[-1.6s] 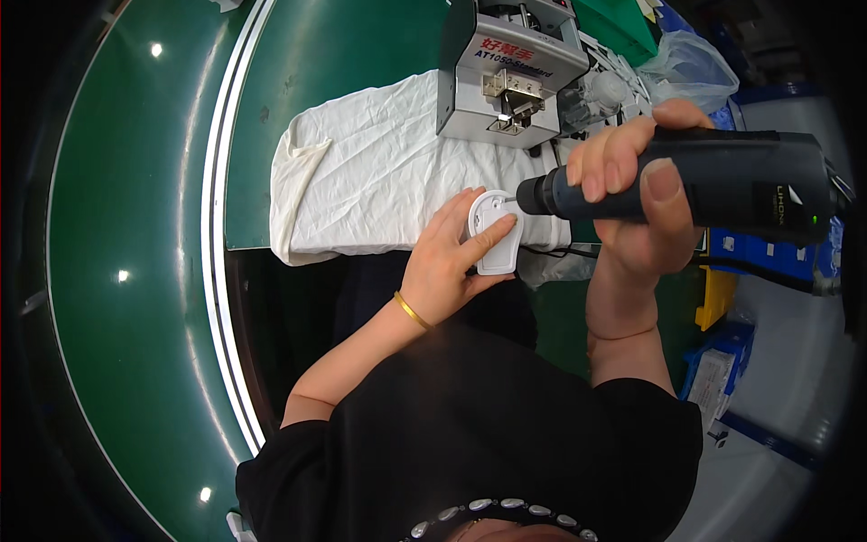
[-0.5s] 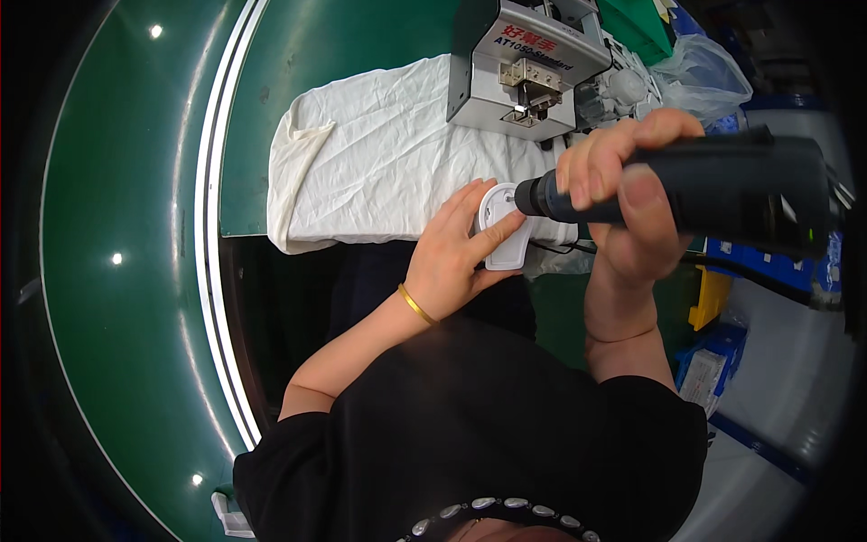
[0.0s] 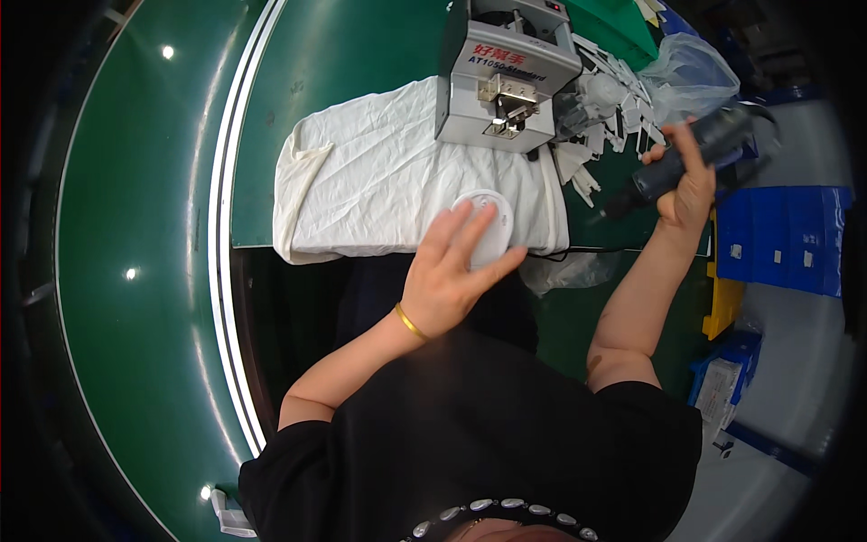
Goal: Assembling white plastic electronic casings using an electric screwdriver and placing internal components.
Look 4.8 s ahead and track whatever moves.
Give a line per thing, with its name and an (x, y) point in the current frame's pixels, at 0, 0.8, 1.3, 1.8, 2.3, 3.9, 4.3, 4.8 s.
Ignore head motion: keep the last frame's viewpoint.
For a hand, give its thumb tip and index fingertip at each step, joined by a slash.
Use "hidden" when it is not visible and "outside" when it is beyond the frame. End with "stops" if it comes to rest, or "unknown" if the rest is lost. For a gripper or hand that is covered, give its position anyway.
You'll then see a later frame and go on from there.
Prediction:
black electric screwdriver: (681, 160) (626, 174) (618, 166) (624, 169) (633, 173) stops
white plastic casing: (485, 228) (321, 101) (138, 155) (228, 15) stops
white plastic casing: (230, 515) (230, 515) (230, 515) (221, 506) (230, 318) (478, 238) (461, 237) (466, 235)
white battery cover: hidden hidden hidden hidden hidden (670, 179) (528, 215) (478, 242)
left hand: (484, 273)/(517, 244) (267, 168)/(243, 138) (187, 150)/(162, 160) (186, 450)/(173, 457) (160, 300)/(148, 275) (496, 289)/(453, 184) (483, 280)/(433, 184) (487, 281)/(442, 183)
right hand: (676, 132)/(681, 123) (625, 143)/(627, 137) (626, 139)/(630, 135) (642, 143)/(651, 134) (637, 164)/(646, 153) (678, 172)/(685, 163) (547, 210)/(552, 173) (488, 234)/(482, 203)

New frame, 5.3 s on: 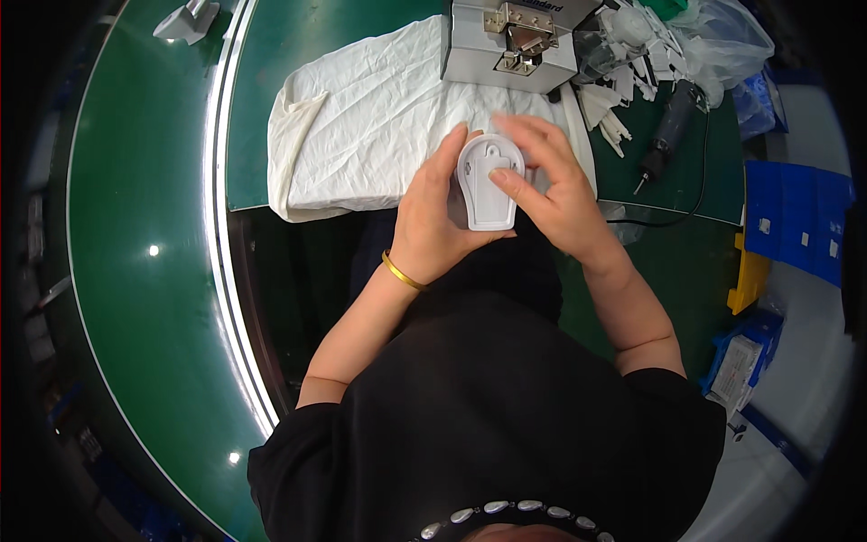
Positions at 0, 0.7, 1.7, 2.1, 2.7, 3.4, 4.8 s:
black electric screwdriver: (669, 129) (669, 129) (682, 134) outside outside outside (637, 57)
white plastic casing: (489, 182) (499, 212) (499, 175) (498, 181) stops
white battery cover: (492, 192) (500, 230) (495, 188) (499, 195) stops
left hand: (506, 237)/(460, 128) (489, 223)/(460, 140) (508, 234)/(475, 124) (504, 235)/(492, 143) (503, 238)/(521, 180) stops
right hand: (503, 176)/(502, 124) (503, 213)/(498, 157) (686, 111)/(680, 92) unknown

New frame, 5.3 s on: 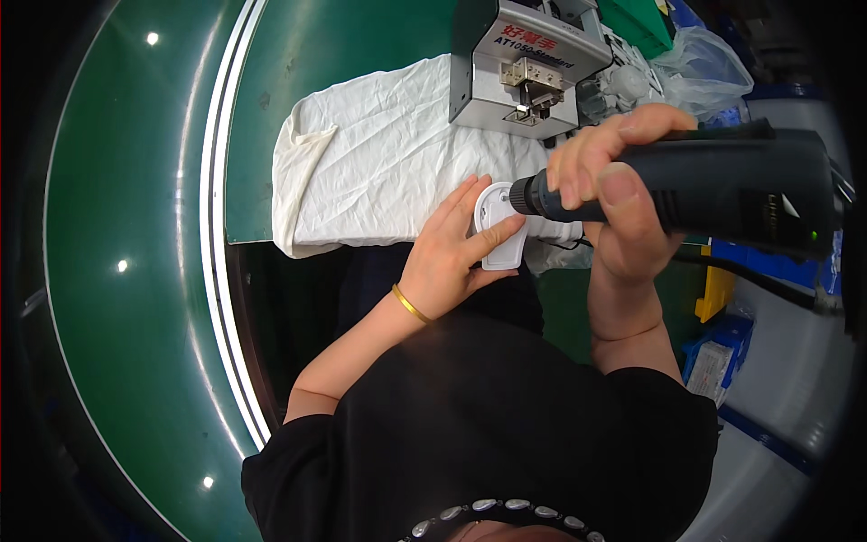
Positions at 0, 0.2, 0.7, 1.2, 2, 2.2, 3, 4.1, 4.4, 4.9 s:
black electric screwdriver: (677, 183) (696, 173) (690, 171) (654, 175) (657, 176) (656, 178) (689, 200) (665, 102) (674, 152) (682, 161)
white plastic casing: (500, 225) (507, 226) (522, 229) (514, 223) (179, 109) (176, 108) outside stops
left hand: (504, 273)/(523, 222) (502, 266)/(524, 218) (489, 267)/(510, 216) (473, 255)/(512, 247) (197, 128)/(177, 128) (196, 122)/(179, 133) (351, 80)/(312, 35) (374, 45)/(356, 26) (380, 46)/(363, 26) (397, 53)/(378, 33)
right hand: (606, 173)/(625, 105) (590, 165)/(611, 93) (650, 147)/(658, 147) (631, 142)/(646, 140) (631, 146)/(645, 145) (630, 145)/(644, 145) (666, 178)/(687, 176) (608, 94)/(629, 68) (639, 143)/(657, 122) (631, 82)/(649, 71)

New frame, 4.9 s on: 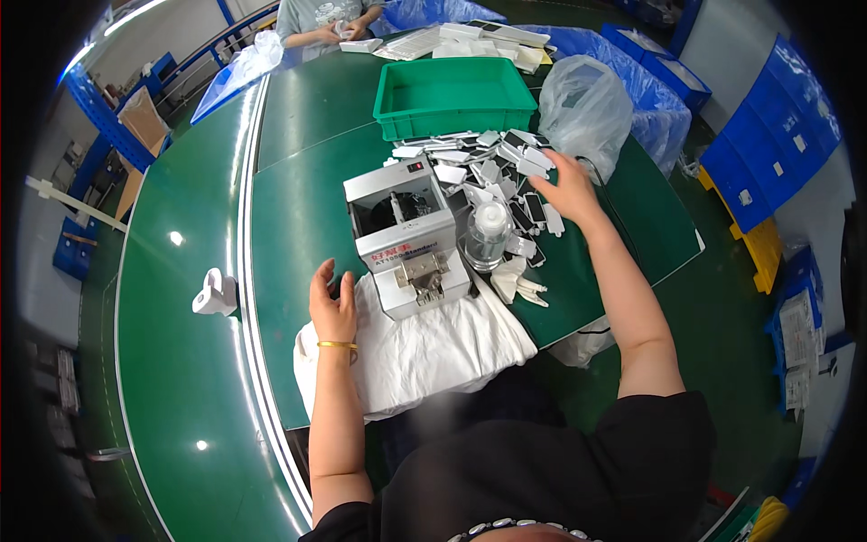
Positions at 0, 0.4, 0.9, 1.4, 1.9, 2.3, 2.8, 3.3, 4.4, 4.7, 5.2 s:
white plastic casing: hidden hidden hidden outside outside outside outside (268, 492) (454, 370) stops
white battery cover with black pad: hidden hidden hidden hidden hidden hidden hidden hidden (540, 254) (534, 243) (520, 284)
left hand: (347, 274)/(330, 261) (353, 280)/(339, 266) (362, 272)/(342, 256) (368, 270)/(351, 256) (361, 274)/(352, 265) (353, 280)/(347, 274) (260, 537)/(237, 541) (254, 485)/(241, 467) (488, 399)/(430, 338) (487, 402)/(418, 337) (486, 405)/(420, 340)
right hand: (533, 178)/(545, 151) (432, 186)/(416, 163) (484, 180)/(478, 159) (509, 309)/(523, 317) (396, 398)/(418, 396) (393, 407)/(418, 400) (396, 387)/(422, 382) (397, 403)/(412, 397) (529, 261)/(540, 236) (518, 249)/(542, 234) (530, 270)/(521, 251)

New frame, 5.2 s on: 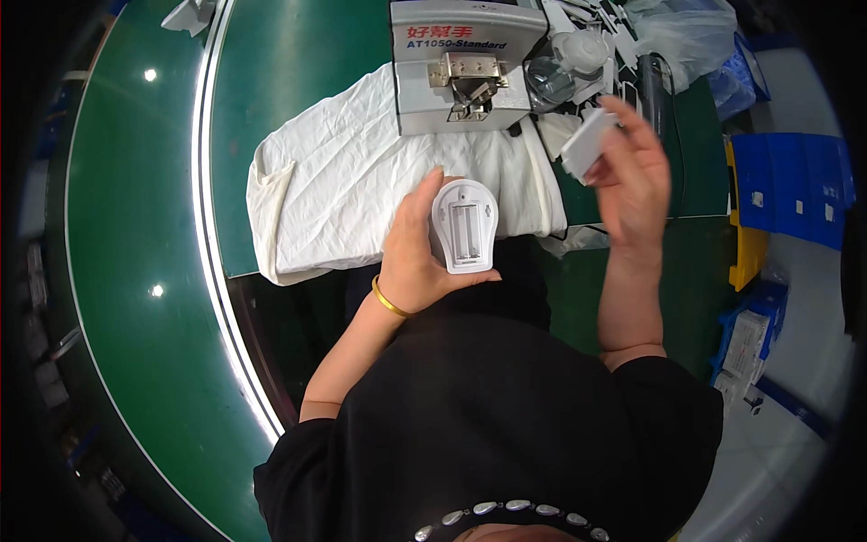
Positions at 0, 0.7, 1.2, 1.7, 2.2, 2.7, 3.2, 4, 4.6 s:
black electric screwdriver: (653, 108) (653, 108) (653, 108) (653, 108) (653, 108) (653, 108) (654, 113) outside (633, 38)
white plastic casing: (465, 225) (471, 225) (472, 226) (477, 228) (480, 256) (483, 231) (473, 224) (477, 231) (480, 228)
white battery cover with black pad: (588, 142) (491, 225) (484, 232) (477, 237) (486, 273) (483, 242) (475, 233) (476, 243) (479, 241)
left hand: (493, 278)/(435, 170) (498, 275)/(441, 166) (498, 273)/(445, 168) (498, 274)/(459, 178) (469, 265)/(423, 183) (499, 295)/(455, 180) (486, 266)/(454, 181) (489, 279)/(488, 214) (490, 274)/(489, 213)
right hand: (610, 132)/(601, 106) (529, 238)/(534, 246) (498, 208)/(490, 186) (486, 221)/(481, 179) (488, 254)/(478, 199) (489, 220)/(482, 169) (642, 106)/(667, 110) outside (568, 18)/outside

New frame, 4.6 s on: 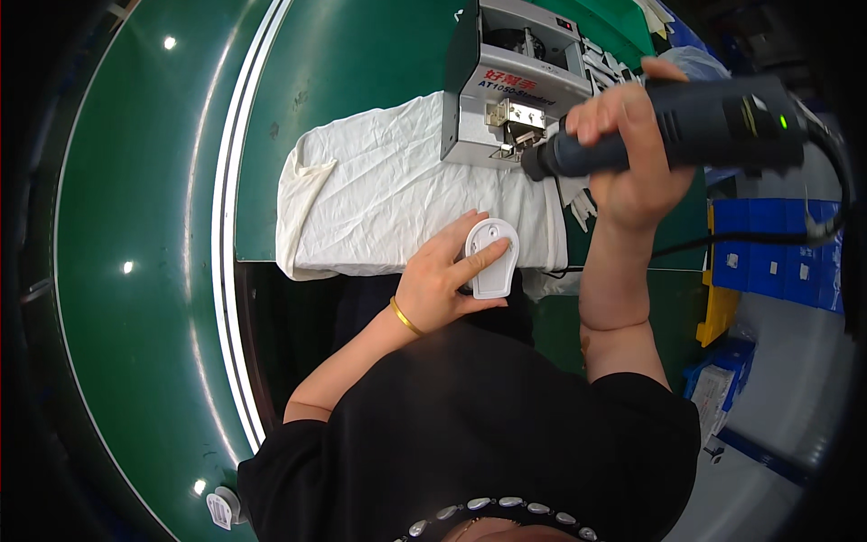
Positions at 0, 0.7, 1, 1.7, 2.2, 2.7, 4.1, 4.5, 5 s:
black electric screwdriver: (667, 129) (648, 241) (640, 233) (655, 211) (656, 205) (645, 187) hidden (654, 207) (654, 207)
white plastic casing: (492, 257) (489, 258) (490, 259) (492, 259) (492, 244) (476, 243) (190, 112) (187, 99) (187, 99)
white plastic casing: (224, 508) (224, 508) (224, 508) (224, 508) (224, 508) (224, 508) (224, 508) (224, 508) (252, 334)
white battery cover with black pad: (493, 268) (491, 271) (493, 272) (491, 269) (479, 249) hidden hidden hidden hidden
left hand: (496, 300)/(509, 244) (496, 303)/(510, 248) (498, 302)/(510, 248) (496, 300)/(509, 249) (482, 282)/(512, 270) (422, 256)/(454, 227) (213, 125)/(191, 132) (189, 376)/(148, 365) (263, 345)/(219, 301)
right hand: (629, 107)/(644, 52) (589, 246)/(631, 166) (583, 230)/(615, 160) (593, 209)/(621, 143) (663, 169)/(656, 176) (647, 156)/(644, 159) (629, 157)/(651, 139) (549, 196)/(551, 164) (462, 282)/(457, 235)

